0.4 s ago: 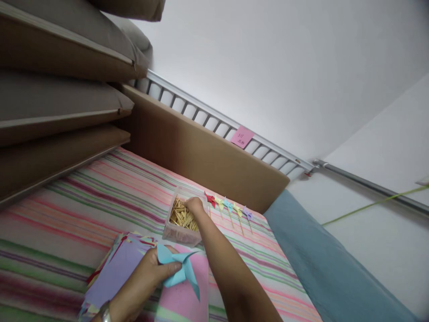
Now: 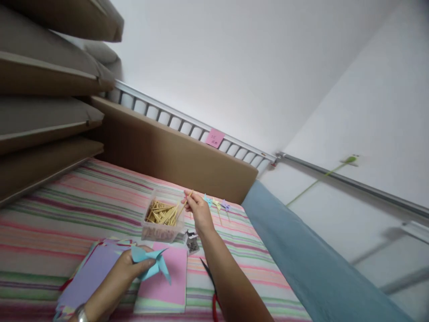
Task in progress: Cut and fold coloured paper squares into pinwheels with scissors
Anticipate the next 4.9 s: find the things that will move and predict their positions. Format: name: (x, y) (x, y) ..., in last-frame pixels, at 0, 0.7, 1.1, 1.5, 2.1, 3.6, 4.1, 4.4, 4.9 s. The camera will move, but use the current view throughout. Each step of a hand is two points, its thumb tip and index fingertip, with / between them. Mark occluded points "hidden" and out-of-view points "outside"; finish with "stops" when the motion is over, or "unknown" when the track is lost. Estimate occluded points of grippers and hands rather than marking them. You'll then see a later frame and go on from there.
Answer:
light blue paper pinwheel: (153, 263) hidden hidden hidden hidden hidden outside outside outside
thin wooden stick: (186, 201) outside hidden hidden outside outside outside outside outside
left hand: (159, 257)/(158, 259) outside unknown
right hand: (188, 195)/(184, 192) outside unknown

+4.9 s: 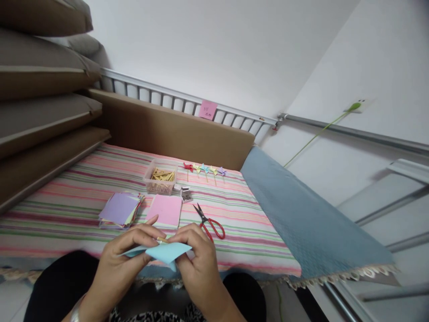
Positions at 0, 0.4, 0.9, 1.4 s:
light blue paper pinwheel: (163, 252) (162, 251) (156, 247) (161, 241)
left hand: (157, 249)/(156, 250) (157, 248)/(155, 249) (152, 245)/(149, 243) (163, 237)/(156, 222)
right hand: (175, 245)/(167, 245) (175, 244)/(168, 246) (174, 243)/(169, 244) (184, 246)/(173, 239)

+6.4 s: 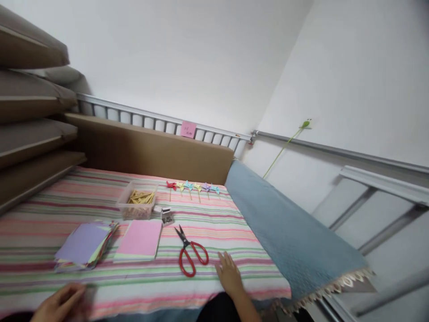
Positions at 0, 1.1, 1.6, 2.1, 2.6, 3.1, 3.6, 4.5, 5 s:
purple paper square: (82, 243) (82, 243) (84, 236) (53, 227) (99, 286) (101, 312) (100, 311) (94, 300) (94, 274)
left hand: (92, 289)/(86, 295) (99, 251)/(88, 239) (88, 246)/(92, 239) (63, 227)/(70, 221) (104, 261)/(115, 252) (103, 267)/(116, 261) (131, 285)/(138, 262) (117, 272)/(127, 264) (111, 265)/(117, 258)
right hand: (219, 266)/(220, 253) (224, 275)/(223, 269) (225, 274)/(223, 269) (228, 273)/(228, 265) (157, 259)/(149, 260) (156, 261)/(155, 262) (148, 274)/(148, 280) (166, 260)/(164, 262) (190, 259)/(191, 247)

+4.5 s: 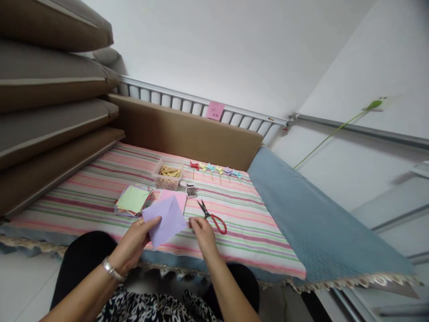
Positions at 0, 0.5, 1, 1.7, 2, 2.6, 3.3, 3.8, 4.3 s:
purple paper square: (164, 220) (158, 214) (149, 207) (156, 206) (160, 206) (161, 210) (163, 211) (164, 212) (153, 206)
red-handled scissors: (210, 216) (208, 217) (210, 225) (182, 263) (180, 265) (180, 266) (180, 264) (180, 265) (187, 262)
left hand: (162, 217)/(167, 215) (156, 213)/(159, 210) (150, 211)/(150, 207) (158, 211)/(158, 208) (162, 212)/(162, 211) (162, 214)/(163, 213) (163, 216)/(166, 214) (163, 217)/(165, 214) (155, 209)/(155, 205)
right hand: (194, 220)/(191, 222) (210, 226)/(211, 217) (211, 225)/(210, 221) (172, 271)/(171, 266) (168, 277)/(170, 272) (167, 274)/(170, 272) (167, 272)/(171, 268) (167, 274)/(170, 272) (179, 276)/(179, 261)

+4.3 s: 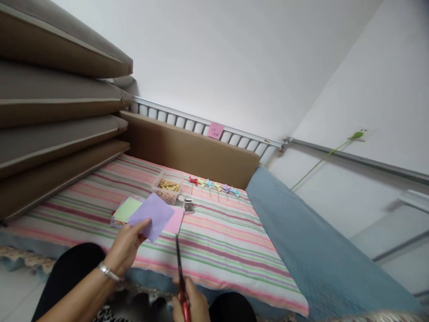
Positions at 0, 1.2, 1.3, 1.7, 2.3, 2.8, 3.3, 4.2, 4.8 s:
purple paper square: (152, 216) (164, 237) (164, 237) (163, 237) (164, 238) (163, 238) (160, 231) (181, 257) (164, 243)
red-handled scissors: (181, 279) (194, 280) (187, 285) (182, 290) (181, 290) (180, 290) (182, 289) (203, 254) (190, 286)
left hand: (154, 220)/(154, 216) (164, 237)/(166, 233) (164, 237)/(166, 233) (163, 237)/(165, 234) (165, 238)/(166, 236) (164, 237)/(166, 234) (161, 231)/(161, 229) (178, 249)/(184, 248) (164, 240)/(165, 236)
right hand: (172, 295)/(173, 279) (181, 286)/(182, 267) (176, 294)/(177, 279) (171, 299)/(170, 298) (169, 303)/(170, 300) (168, 302)/(170, 300) (181, 315)/(176, 297) (190, 258)/(195, 243) (185, 293)/(180, 287)

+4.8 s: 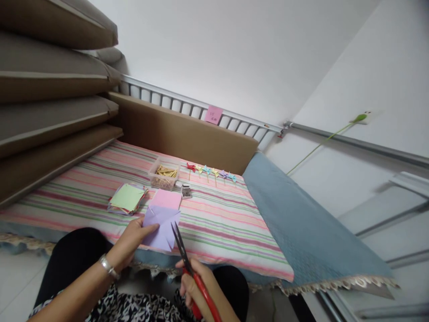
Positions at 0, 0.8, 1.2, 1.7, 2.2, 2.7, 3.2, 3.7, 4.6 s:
purple paper square: (161, 227) (160, 229) (160, 230) (161, 229) (160, 228) (154, 222) (169, 254) (177, 235) (158, 226)
red-handled scissors: (188, 265) (183, 276) (182, 275) (183, 274) (183, 274) (185, 282) (208, 248) (201, 235) (188, 273)
left hand: (161, 224)/(162, 221) (161, 227)/(162, 225) (162, 227)/(162, 223) (162, 226)/(162, 224) (161, 226)/(161, 224) (156, 221)/(157, 218) (169, 250)/(173, 247) (171, 233)/(176, 229) (160, 226)/(164, 226)
right hand: (182, 272)/(178, 266) (174, 286)/(173, 284) (173, 284)/(172, 283) (172, 284)/(172, 284) (172, 284)/(173, 283) (185, 299)/(177, 285) (195, 253)/(198, 233) (190, 238)/(195, 224) (178, 282)/(177, 276)

